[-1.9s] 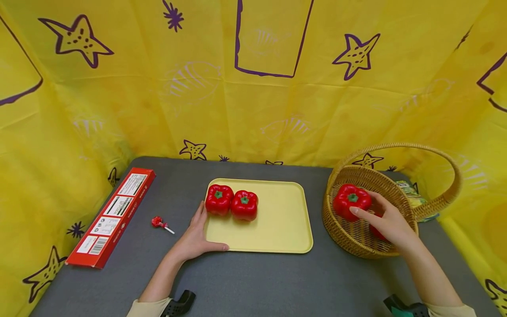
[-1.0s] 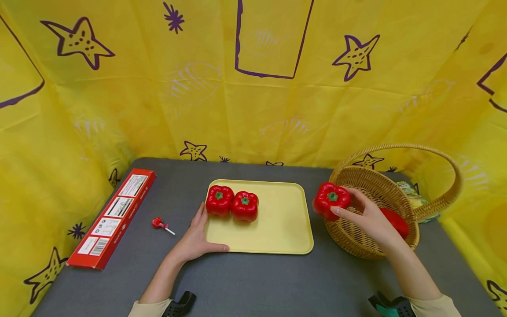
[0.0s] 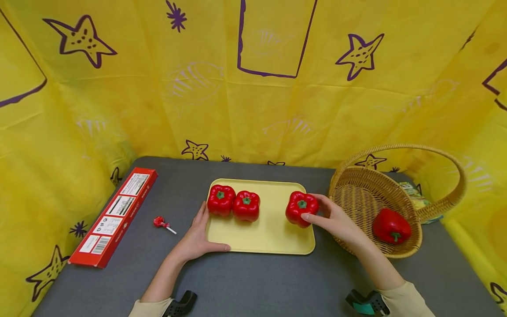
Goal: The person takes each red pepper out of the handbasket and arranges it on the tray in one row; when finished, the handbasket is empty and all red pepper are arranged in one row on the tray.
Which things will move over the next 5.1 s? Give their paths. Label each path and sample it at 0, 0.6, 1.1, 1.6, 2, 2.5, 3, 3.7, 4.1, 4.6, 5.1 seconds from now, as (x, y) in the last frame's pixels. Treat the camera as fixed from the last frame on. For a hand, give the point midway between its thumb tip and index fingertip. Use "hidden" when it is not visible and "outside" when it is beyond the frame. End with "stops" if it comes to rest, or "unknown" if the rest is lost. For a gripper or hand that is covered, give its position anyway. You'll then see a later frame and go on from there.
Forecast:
red bell pepper: (302, 209) (290, 212) (283, 212) (278, 209) stops
right hand: (304, 207) (292, 210) (285, 209) (280, 207) (276, 206) (274, 204) unknown

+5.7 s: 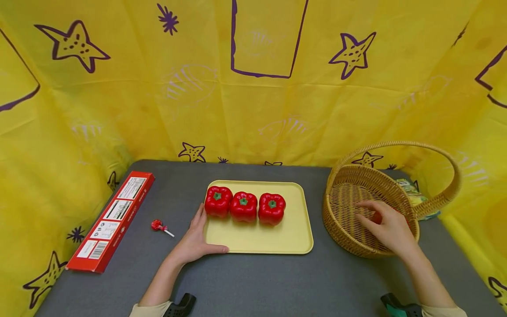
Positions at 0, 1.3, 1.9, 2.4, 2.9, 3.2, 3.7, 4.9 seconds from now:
red bell pepper: hidden (385, 222) (381, 218) (373, 216) (370, 214) (371, 213) (371, 213) (368, 208)
right hand: (356, 212) (374, 224) (378, 219) (369, 215) (366, 210) stops

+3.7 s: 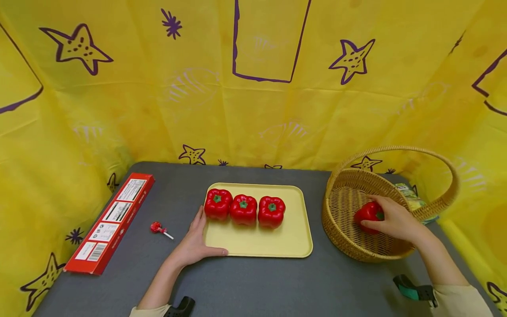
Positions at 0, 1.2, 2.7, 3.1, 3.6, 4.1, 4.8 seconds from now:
red bell pepper: (370, 217) (367, 211) (339, 206) (325, 211) (315, 215) (307, 215) (301, 213)
right hand: (364, 211) (366, 210) (338, 206) (322, 211) (312, 215) (303, 216) (296, 212)

